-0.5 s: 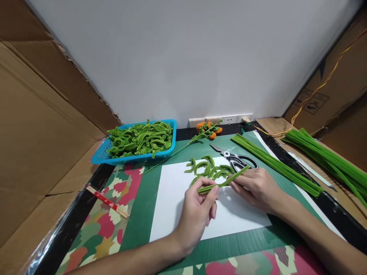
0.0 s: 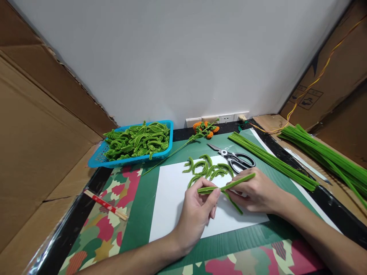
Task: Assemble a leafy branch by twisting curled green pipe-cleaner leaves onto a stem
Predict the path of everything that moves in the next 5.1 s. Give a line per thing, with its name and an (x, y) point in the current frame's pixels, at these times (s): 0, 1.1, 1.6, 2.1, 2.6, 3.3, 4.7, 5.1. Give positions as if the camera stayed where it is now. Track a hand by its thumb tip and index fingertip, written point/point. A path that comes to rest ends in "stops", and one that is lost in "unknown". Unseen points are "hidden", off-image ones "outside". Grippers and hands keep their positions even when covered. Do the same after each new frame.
green pipe cleaner: (222, 189) (223, 184) (222, 186) (219, 181) (222, 187) (227, 195) (221, 187) (222, 187)
left hand: (221, 187)/(215, 195) (221, 184)/(215, 187) (220, 184)/(215, 187) (217, 180)/(214, 184) (221, 185)/(219, 190) (230, 198)/(225, 201) (219, 183)/(221, 190) (222, 187)/(220, 189)
right hand: (228, 189)/(235, 199) (233, 186)/(239, 197) (228, 193)/(242, 206) (232, 187)/(227, 195) (231, 189)/(233, 199) (229, 200)/(242, 207) (229, 188)/(227, 187) (230, 188)/(223, 183)

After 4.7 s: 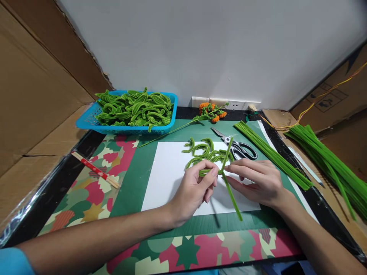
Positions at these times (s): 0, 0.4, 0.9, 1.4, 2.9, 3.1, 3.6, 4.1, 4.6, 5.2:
green pipe cleaner: (221, 172) (222, 172) (222, 173) (231, 182) (226, 172) (225, 174) (223, 169) (235, 159) (231, 155) (227, 156)
left hand: (220, 168)/(219, 175) (223, 172)/(219, 174) (225, 173)/(220, 174) (221, 186)/(232, 188) (215, 179)/(228, 177) (213, 183)/(226, 180) (223, 168)/(219, 181) (234, 181)/(227, 167) (231, 173)/(220, 185) (221, 152)/(213, 160)
right hand: (229, 174)/(228, 173) (230, 174)/(226, 168) (231, 175)/(225, 174) (242, 183)/(233, 183) (227, 174)/(226, 179) (223, 174)/(225, 183) (226, 168)/(223, 174) (235, 156)/(234, 164) (230, 161)/(228, 152) (230, 163)/(228, 169)

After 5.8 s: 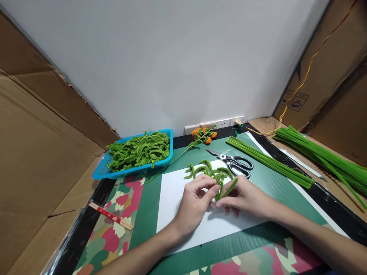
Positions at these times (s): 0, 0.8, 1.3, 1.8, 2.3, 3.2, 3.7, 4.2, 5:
green pipe cleaner: (219, 193) (225, 198) (225, 191) (226, 185) (225, 185) (224, 184) (224, 184) (221, 183) (219, 189)
left hand: (224, 188)/(222, 194) (228, 194)/(229, 202) (232, 199)/(230, 205) (233, 199)/(230, 204) (229, 196)/(225, 215) (220, 183)/(221, 189) (222, 186)/(220, 190) (223, 187)/(227, 196) (223, 187)/(222, 190)
right hand: (212, 207)/(217, 210) (217, 190)/(225, 194) (219, 182)/(224, 191) (224, 173)/(227, 176) (224, 174)/(227, 179) (226, 173)/(227, 178) (225, 175)/(224, 178) (221, 180)/(223, 183) (221, 180)/(222, 177)

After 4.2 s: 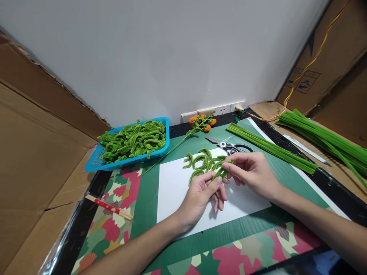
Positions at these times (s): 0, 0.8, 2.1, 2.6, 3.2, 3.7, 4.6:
green pipe cleaner: (221, 173) (218, 179) (218, 180) (218, 180) (217, 181) (217, 182) (216, 176)
right hand: (220, 170)/(222, 172) (221, 169)/(221, 166) (222, 172)/(214, 170) (223, 174)/(215, 173) (219, 174)/(219, 168) (220, 177)/(222, 182) (217, 184)/(218, 177)

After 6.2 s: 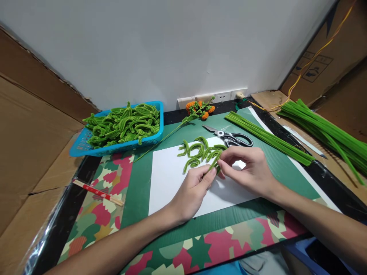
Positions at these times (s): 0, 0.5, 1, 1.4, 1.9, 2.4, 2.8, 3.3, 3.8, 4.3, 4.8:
green pipe cleaner: (213, 166) (209, 167) (209, 165) (209, 163) (208, 163) stops
left hand: (217, 168)/(214, 186) (218, 167)/(217, 178) (217, 166)/(218, 178) (212, 163)/(214, 175) (212, 163)/(209, 175) (212, 163)/(208, 170) (215, 166)/(207, 173) (220, 170)/(210, 174) (220, 171)/(210, 174) (221, 169)/(212, 172) (218, 166)/(215, 170)
right hand: (220, 162)/(221, 167) (219, 163)/(217, 165) (223, 159)/(212, 158) (219, 163)/(214, 161) (219, 166)/(217, 169) (219, 163)/(214, 165) (220, 166)/(215, 169) (224, 163)/(218, 171) (225, 163)/(218, 171) (224, 165)/(218, 171) (223, 158)/(214, 155)

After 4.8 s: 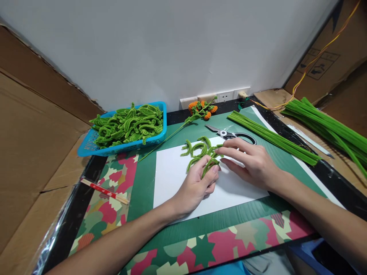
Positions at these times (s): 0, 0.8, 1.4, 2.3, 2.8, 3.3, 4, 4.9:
right hand: (226, 157)/(217, 154) (222, 164)/(219, 168) (221, 167)/(223, 172) (219, 168)/(222, 170) (218, 164)/(221, 166) (220, 167)/(222, 170) (215, 162)/(230, 179) (219, 166)/(222, 175)

